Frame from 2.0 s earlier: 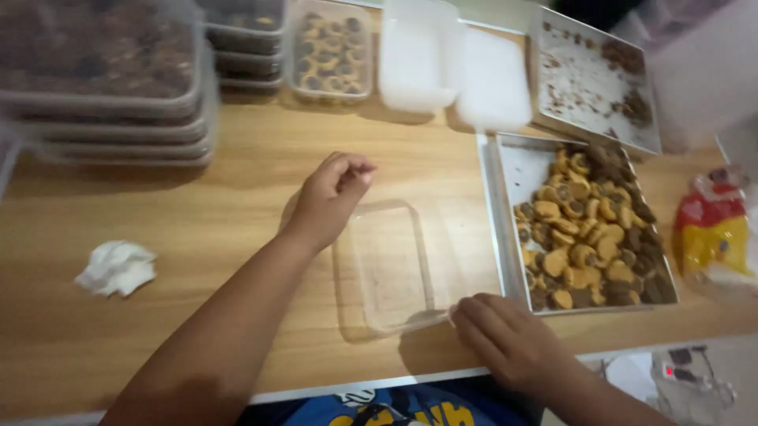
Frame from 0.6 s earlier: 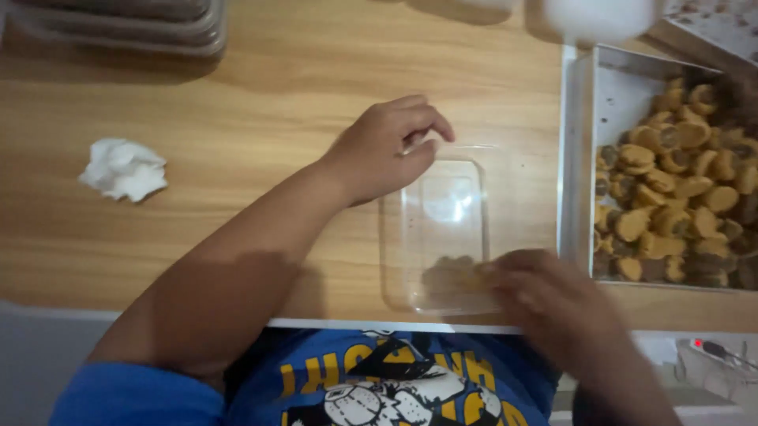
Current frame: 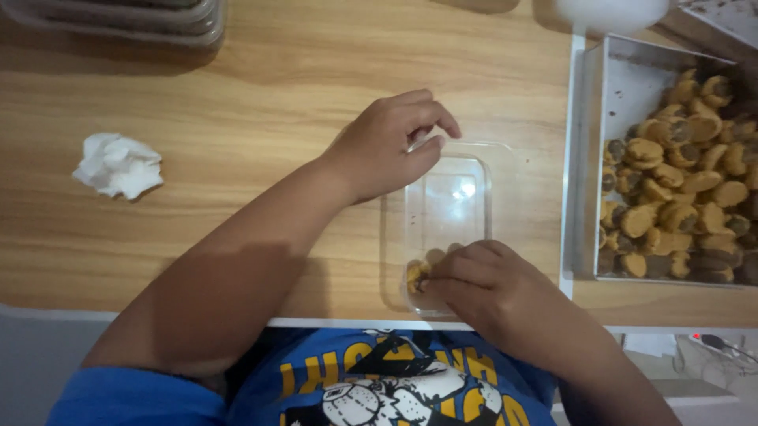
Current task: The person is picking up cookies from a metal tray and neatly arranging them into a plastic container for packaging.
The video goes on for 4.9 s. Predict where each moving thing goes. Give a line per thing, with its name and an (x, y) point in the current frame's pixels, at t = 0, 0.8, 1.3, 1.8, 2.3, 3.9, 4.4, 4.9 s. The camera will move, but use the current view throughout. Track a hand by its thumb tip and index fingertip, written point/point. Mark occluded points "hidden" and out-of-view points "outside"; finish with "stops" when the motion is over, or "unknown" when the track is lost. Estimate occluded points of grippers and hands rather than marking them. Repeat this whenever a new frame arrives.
yellow chocolate-filled cookie: hidden hidden (536, 205) (425, 243) (423, 243) (428, 236) stops
yellow chocolate-filled cookie: hidden hidden hidden hidden hidden hidden (617, 163) (602, 172)
left hand: (433, 142)/(455, 139) (432, 137)/(454, 136) (437, 137)/(458, 137) (439, 138)/(460, 137) (439, 138)/(460, 137) (439, 125)/(458, 127) (439, 128)/(463, 126) (446, 130)/(459, 125)
right hand: (438, 294)/(420, 287) (640, 159)/(650, 136) (544, 214)/(551, 200) (432, 248)/(417, 230) (430, 243)/(418, 227) (622, 131)/(626, 181) (605, 181)/(611, 152) (586, 189)/(622, 153)

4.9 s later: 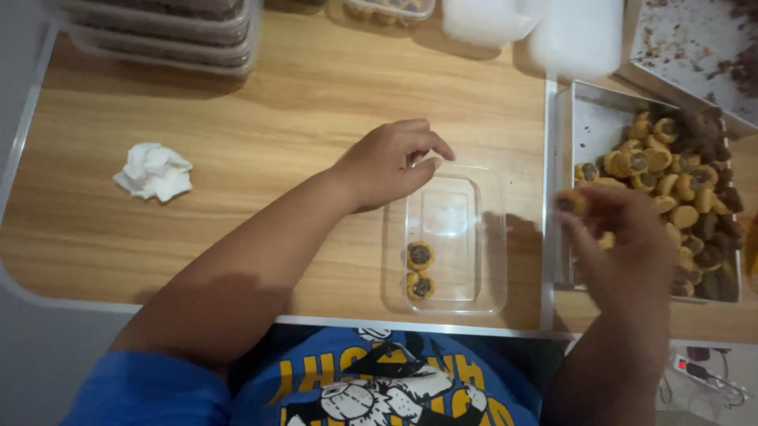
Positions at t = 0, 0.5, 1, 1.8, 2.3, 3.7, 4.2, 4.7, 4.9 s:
yellow chocolate-filled cookie: (570, 204) (419, 226) stops
yellow chocolate-filled cookie: hidden hidden hidden (587, 192) (546, 183) (421, 203) stops
yellow chocolate-filled cookie: hidden hidden hidden hidden hidden (530, 206) (442, 283) (444, 291) (444, 291)
right hand: (558, 218)/(586, 188) (426, 238)/(417, 217) (590, 188)/(591, 169) (580, 201)/(585, 176) (547, 203)/(556, 172) (538, 238)/(531, 203) (449, 297)/(429, 284) (607, 248)/(617, 226) (609, 248)/(609, 249)

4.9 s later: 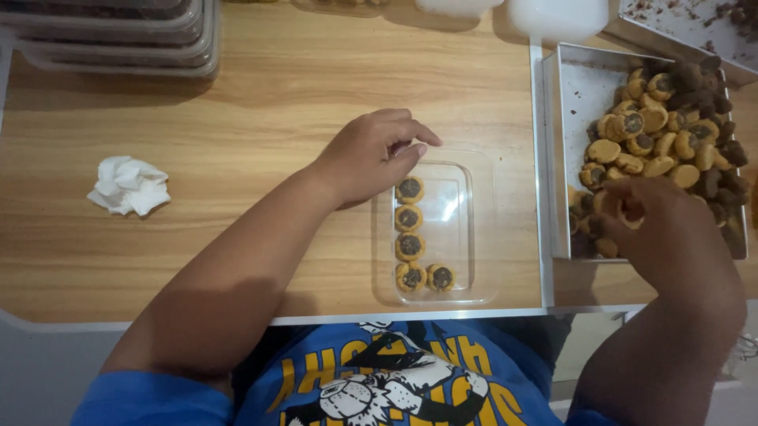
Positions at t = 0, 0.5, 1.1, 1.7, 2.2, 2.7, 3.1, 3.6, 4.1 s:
yellow chocolate-filled cookie: (605, 204) (458, 241) (440, 251) stops
yellow chocolate-filled cookie: hidden hidden hidden (587, 197) (438, 221) stops
yellow chocolate-filled cookie: hidden hidden hidden hidden hidden hidden (586, 200) (583, 197) (465, 204)
right hand: (609, 216)/(609, 218) (466, 263)/(458, 232) (469, 264)/(455, 242) (572, 199)/(569, 177) (442, 234)/(437, 217) (481, 205)/(468, 192) (575, 198)/(587, 190) (579, 202)/(582, 180) (457, 215)/(463, 200)

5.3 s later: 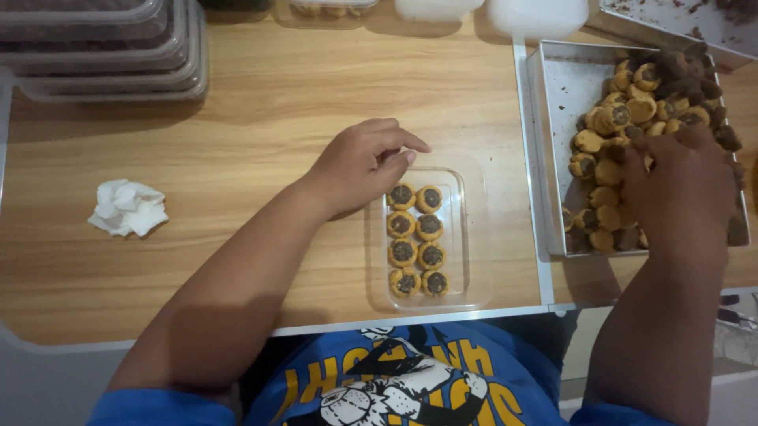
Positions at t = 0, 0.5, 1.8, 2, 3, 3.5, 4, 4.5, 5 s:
yellow chocolate-filled cookie: hidden (447, 175) (458, 272) stops
yellow chocolate-filled cookie: hidden hidden hidden hidden (613, 206) (456, 244) stops
yellow chocolate-filled cookie: hidden hidden hidden hidden hidden hidden hidden (570, 168) (460, 211)
right hand: (634, 150)/(638, 143) (462, 183)/(459, 172) (467, 273)/(459, 264) (465, 275)/(468, 280) (624, 211)/(624, 195) (466, 244)/(448, 237) (610, 183)/(630, 174) (571, 181)/(580, 171) (467, 217)/(464, 211)

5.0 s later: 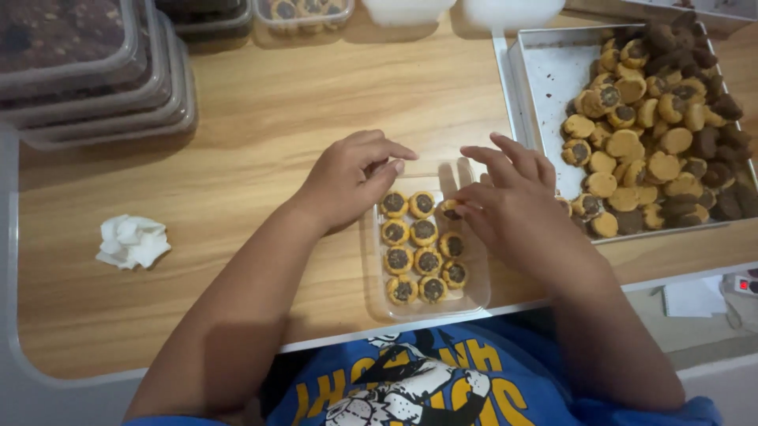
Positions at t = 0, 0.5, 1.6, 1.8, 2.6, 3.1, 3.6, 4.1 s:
yellow chocolate-filled cookie: hidden hidden (528, 139) (449, 190) (443, 188) stops
yellow chocolate-filled cookie: hidden hidden hidden (573, 127) (576, 123) (499, 140) (406, 181) (407, 181)
right hand: (461, 215)/(458, 210) (453, 213)/(452, 212) (527, 160)/(530, 131) (448, 203)/(449, 188) (565, 137)/(584, 124) (513, 157)/(509, 136) (425, 183)/(419, 170) (416, 192)/(417, 175)

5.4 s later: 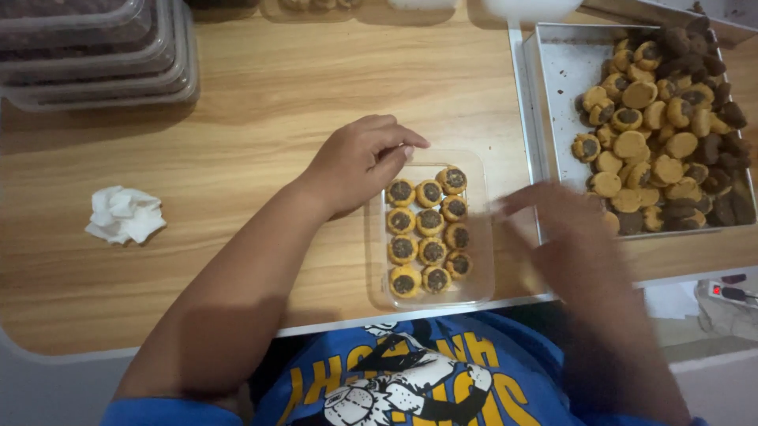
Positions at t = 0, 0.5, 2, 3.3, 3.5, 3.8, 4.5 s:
yellow chocolate-filled cookie: hidden (585, 197) (571, 168) (408, 164) (406, 169) stops
right hand: (498, 224)/(501, 210) (580, 206)/(591, 185) (579, 183)/(581, 169) (425, 184)/(409, 173) (425, 178)/(411, 165) (422, 181)/(416, 172) (425, 178)/(422, 173)

